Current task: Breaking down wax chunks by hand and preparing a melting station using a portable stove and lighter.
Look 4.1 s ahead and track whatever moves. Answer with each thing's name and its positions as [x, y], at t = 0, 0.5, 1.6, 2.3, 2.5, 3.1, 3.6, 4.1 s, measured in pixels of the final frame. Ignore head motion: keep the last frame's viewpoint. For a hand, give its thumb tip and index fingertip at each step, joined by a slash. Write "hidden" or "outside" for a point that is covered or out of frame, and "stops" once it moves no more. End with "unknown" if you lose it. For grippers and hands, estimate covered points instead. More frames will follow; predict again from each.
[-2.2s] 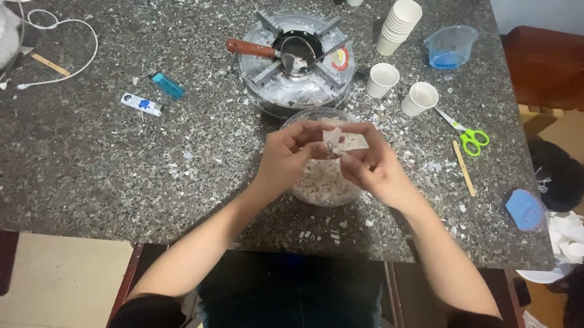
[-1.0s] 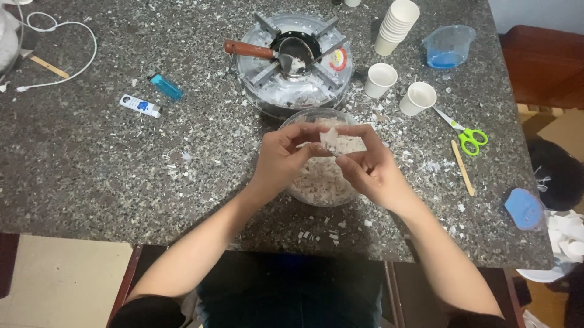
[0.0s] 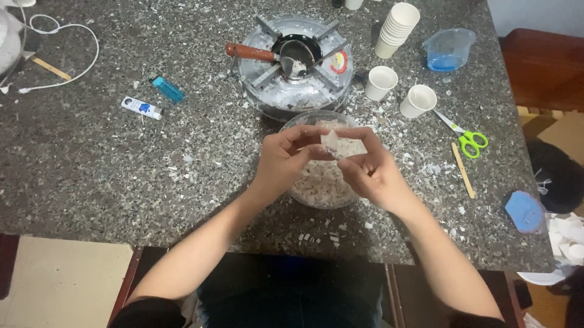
small metal blade: [335, 154] [339, 148] [340, 143] [335, 157] [334, 156] [344, 145] [332, 153] [335, 155]
right hand: [343, 161]/[336, 137] [348, 156]/[341, 142] [350, 154]/[338, 140] [341, 162]/[333, 137] [344, 158]/[336, 141] [346, 147]/[337, 137] [339, 163]/[328, 129] [343, 164]/[331, 139]

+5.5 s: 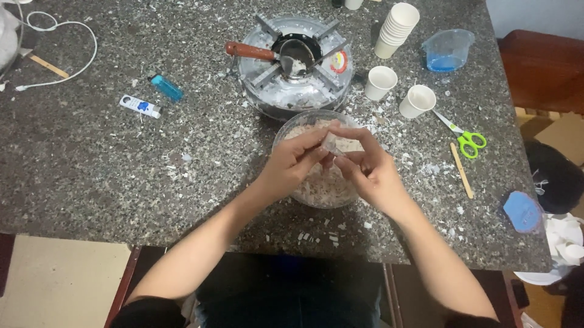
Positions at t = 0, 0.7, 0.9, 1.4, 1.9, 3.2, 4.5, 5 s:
white wax chunk: [328, 141] [327, 142] [328, 142] [330, 143] [328, 141] [329, 135] [326, 133] [321, 132]
small metal blade: [334, 156] [333, 155] [336, 152] [337, 155] [334, 156] [337, 147] stops
left hand: [325, 147]/[336, 126] [328, 154]/[326, 127] [329, 152]/[326, 129] [324, 147]/[325, 132] [326, 147]/[328, 131] [329, 141]/[332, 125] [331, 140]/[330, 129] [322, 133]/[323, 127]
right hand: [338, 159]/[332, 132] [338, 159]/[329, 132] [339, 158]/[331, 130] [341, 161]/[335, 137] [340, 163]/[334, 138] [346, 148]/[337, 125] [343, 149]/[335, 124] [341, 154]/[330, 133]

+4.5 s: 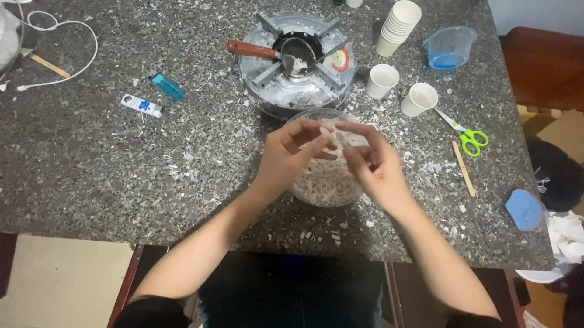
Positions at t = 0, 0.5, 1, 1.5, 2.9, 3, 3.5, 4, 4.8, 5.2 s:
left hand: [334, 140]/[333, 129] [325, 132]/[326, 126] [330, 138]/[330, 125] [331, 140]/[328, 131] [333, 146]/[331, 133] [333, 147]/[330, 132] [322, 136]/[322, 127] [317, 129]/[319, 121] [327, 142]/[329, 132] [325, 143]/[329, 132]
right hand: [346, 148]/[338, 124] [344, 154]/[333, 133] [342, 149]/[337, 126] [336, 153]/[335, 133] [347, 154]/[342, 140] [351, 151]/[343, 138] [334, 144]/[329, 129] [347, 142]/[340, 118] [345, 145]/[332, 130] [347, 149]/[335, 129]

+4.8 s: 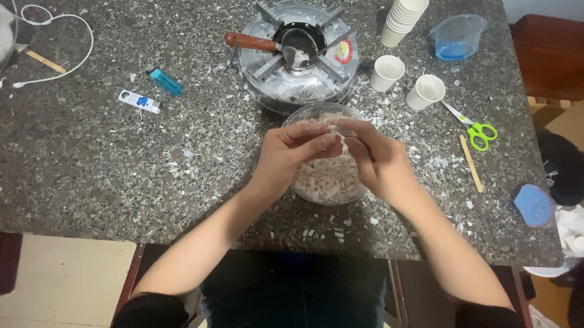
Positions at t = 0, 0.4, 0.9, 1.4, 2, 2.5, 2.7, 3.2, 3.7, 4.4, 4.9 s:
small metal blade: [346, 133] [345, 137] [348, 135] [344, 138] [342, 141] [339, 145] [339, 143] [339, 147] [341, 144] [345, 146] [342, 149]
right hand: [349, 142]/[336, 126] [352, 146]/[340, 125] [356, 142]/[340, 126] [351, 147]/[337, 126] stops

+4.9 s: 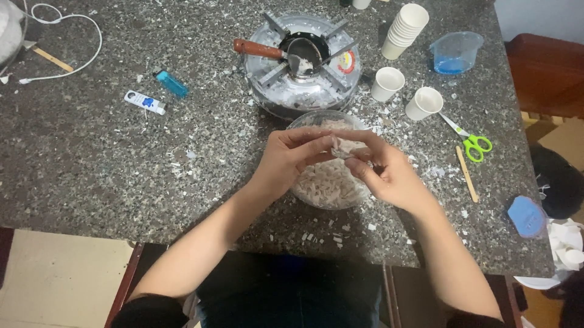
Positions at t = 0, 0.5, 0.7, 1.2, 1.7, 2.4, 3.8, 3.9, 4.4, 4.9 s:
small metal blade: [344, 155] [343, 155] [345, 153] [348, 147] [350, 141] [341, 153] [348, 143] [348, 145] [347, 145] [344, 151]
left hand: [331, 141]/[335, 132] [330, 143]/[334, 134] [331, 143]/[335, 134] [338, 156]/[338, 139] [336, 144]/[337, 129] [329, 141]/[334, 134] [340, 156]/[341, 142] [338, 151]/[338, 139] [333, 151]/[339, 140] [326, 144]/[333, 133]
right hand: [349, 156]/[336, 138] [348, 155]/[336, 136] [349, 154]/[338, 136] [351, 151]/[340, 134] [355, 150]/[344, 128] [343, 160]/[331, 130] [353, 145]/[341, 131] [351, 150]/[338, 131] [355, 152]/[338, 136] [348, 157]/[331, 131]

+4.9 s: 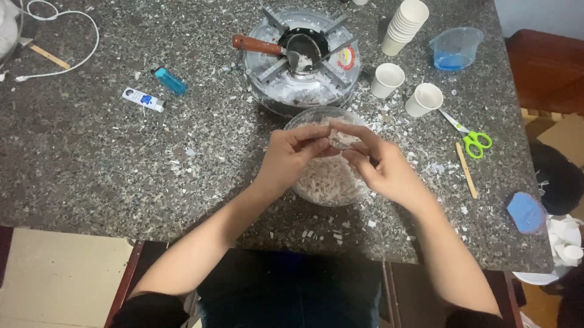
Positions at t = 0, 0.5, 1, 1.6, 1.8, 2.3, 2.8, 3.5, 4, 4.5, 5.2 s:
small metal blade: [344, 148] [347, 139] [343, 145] [346, 140] [346, 137] [375, 110] [396, 100] [409, 112] [400, 112] [401, 115] [393, 112]
left hand: [326, 141]/[333, 129] [330, 145]/[335, 136] [325, 138]/[331, 131] [329, 144]/[333, 131] [331, 141]/[334, 129] [321, 141]/[326, 132] [345, 142]/[343, 141] [339, 113]/[354, 103] [336, 120]/[331, 122] [343, 125]/[335, 127] [327, 198]/[331, 160]
right hand: [349, 153]/[332, 127] [355, 147]/[339, 135] [347, 145]/[333, 124] [349, 142]/[335, 129] [350, 140]/[336, 124] [379, 118]/[372, 102] [400, 109]/[391, 95] [396, 111]/[384, 101] [394, 114]/[380, 107] [393, 115]/[379, 108] [388, 112]/[373, 104]

